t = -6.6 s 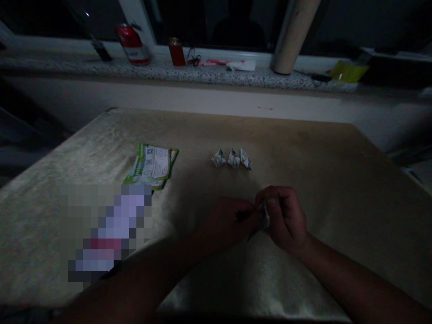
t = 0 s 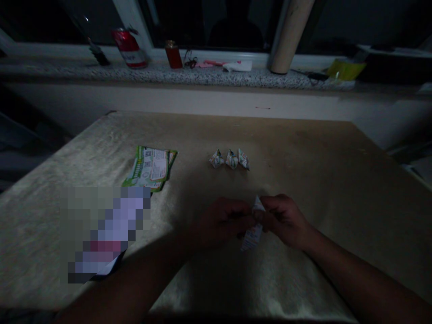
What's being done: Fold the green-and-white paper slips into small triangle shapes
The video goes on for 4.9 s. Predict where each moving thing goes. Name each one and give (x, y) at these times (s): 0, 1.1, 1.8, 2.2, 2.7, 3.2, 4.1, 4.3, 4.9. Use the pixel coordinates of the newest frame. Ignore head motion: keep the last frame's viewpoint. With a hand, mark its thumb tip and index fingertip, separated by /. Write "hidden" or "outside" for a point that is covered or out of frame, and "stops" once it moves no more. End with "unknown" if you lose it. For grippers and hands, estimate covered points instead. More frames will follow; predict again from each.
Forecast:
folded green-and-white paper piece: (254, 226) (255, 241) (247, 212) (243, 207) (241, 211) (242, 207) (242, 210) (243, 206) (243, 203)
left hand: (256, 222)/(250, 233) (261, 234)/(248, 243) (249, 209)/(242, 220) (243, 204)/(240, 202) (243, 215)/(244, 202) (240, 224)/(244, 200) (239, 225)/(241, 202) (239, 226)/(238, 202) (246, 216)/(247, 204)
right hand: (255, 213)/(265, 227) (259, 211)/(273, 232) (252, 204)/(262, 218) (250, 202)/(253, 205) (246, 209)/(248, 208) (243, 220)/(246, 207) (244, 196)/(247, 194) (243, 208)/(247, 199) (245, 205)/(244, 201)

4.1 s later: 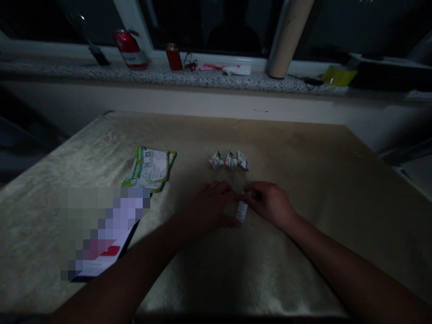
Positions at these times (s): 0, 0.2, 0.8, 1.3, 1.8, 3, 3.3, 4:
folded green-and-white paper piece: (242, 210) (242, 207) (242, 203) (246, 209) (241, 201) (251, 198) (244, 189) (242, 186)
left hand: (239, 225)/(240, 202) (239, 225)/(237, 202) (245, 215)/(247, 204) (239, 204)/(236, 202) (239, 201)/(237, 207) (246, 197)/(247, 205) (241, 189)/(240, 198) (241, 189)/(240, 193)
right hand: (243, 196)/(246, 194) (242, 208)/(246, 199) (245, 205)/(243, 201) (251, 203)/(251, 208) (247, 199)/(247, 205) (252, 195)/(256, 203) (254, 197)/(254, 201) (246, 191)/(252, 201)

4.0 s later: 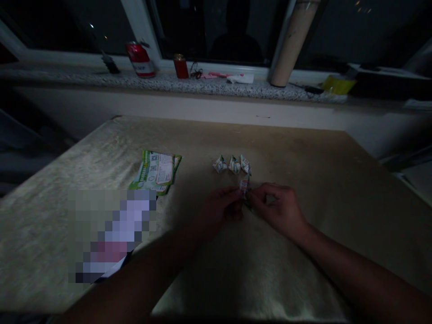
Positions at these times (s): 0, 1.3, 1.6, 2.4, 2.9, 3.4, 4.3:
folded green-and-white paper piece: (245, 190) (236, 164) (236, 163) hidden hidden hidden hidden
green-and-white paper slip: (156, 171) (156, 171) (156, 171) (156, 171) (160, 165) (160, 164) (177, 150)
left hand: (245, 193)/(243, 197) (231, 188)/(231, 182) (232, 188)/(232, 182) (232, 188)/(232, 182) (172, 182)/(167, 171) (168, 181)/(161, 187) (163, 158)/(160, 159)
right hand: (249, 195)/(254, 205) (239, 164)/(241, 163) (238, 165)/(241, 163) (233, 164)/(240, 168) (235, 196)/(247, 208) (234, 205)/(245, 215) (237, 203)/(236, 202)

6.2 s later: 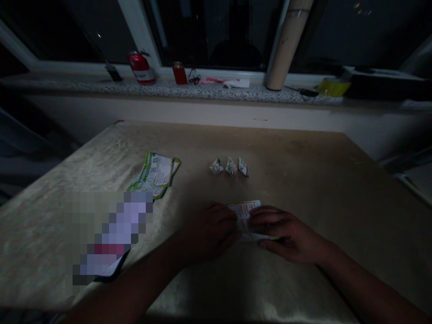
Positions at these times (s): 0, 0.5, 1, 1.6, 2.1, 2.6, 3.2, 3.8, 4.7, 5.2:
green-and-white paper slip: (244, 219) (247, 219) (247, 217) (248, 214) (250, 213) stops
left hand: (237, 237)/(237, 233) (235, 217)/(234, 222) (232, 215)/(231, 220) (235, 224)/(238, 211) (239, 233)/(249, 219) (251, 258)/(248, 217) (251, 247)/(246, 213) (240, 227)/(245, 211) (247, 226)/(246, 208) (250, 228)/(247, 207)
right hand: (262, 248)/(255, 244) (261, 218)/(263, 224) (258, 215)/(262, 219) (257, 212)/(266, 220) (257, 212)/(256, 200) (258, 220)/(253, 197) (261, 213)/(258, 195) (259, 215)/(257, 196) (260, 212)/(258, 194) (260, 212)/(257, 194)

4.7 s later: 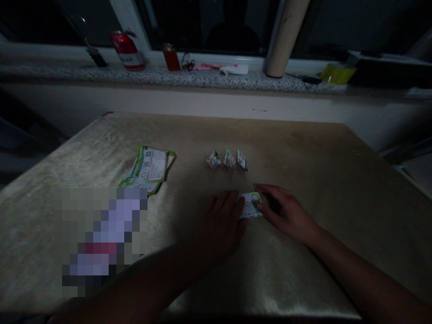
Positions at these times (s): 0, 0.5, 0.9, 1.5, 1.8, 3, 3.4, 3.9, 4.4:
left hand: (246, 220)/(245, 202) (248, 223)/(246, 201) (246, 220)/(247, 201) (245, 216)/(245, 200) (251, 220)/(244, 189) (247, 197)/(245, 201) stops
right hand: (259, 206)/(257, 188) (259, 206)/(256, 188) (258, 211)/(258, 186) (260, 206)/(258, 204) (264, 199)/(269, 204) (259, 199)/(260, 179) (256, 201)/(257, 184) (257, 200)/(258, 188) (256, 200)/(258, 188)

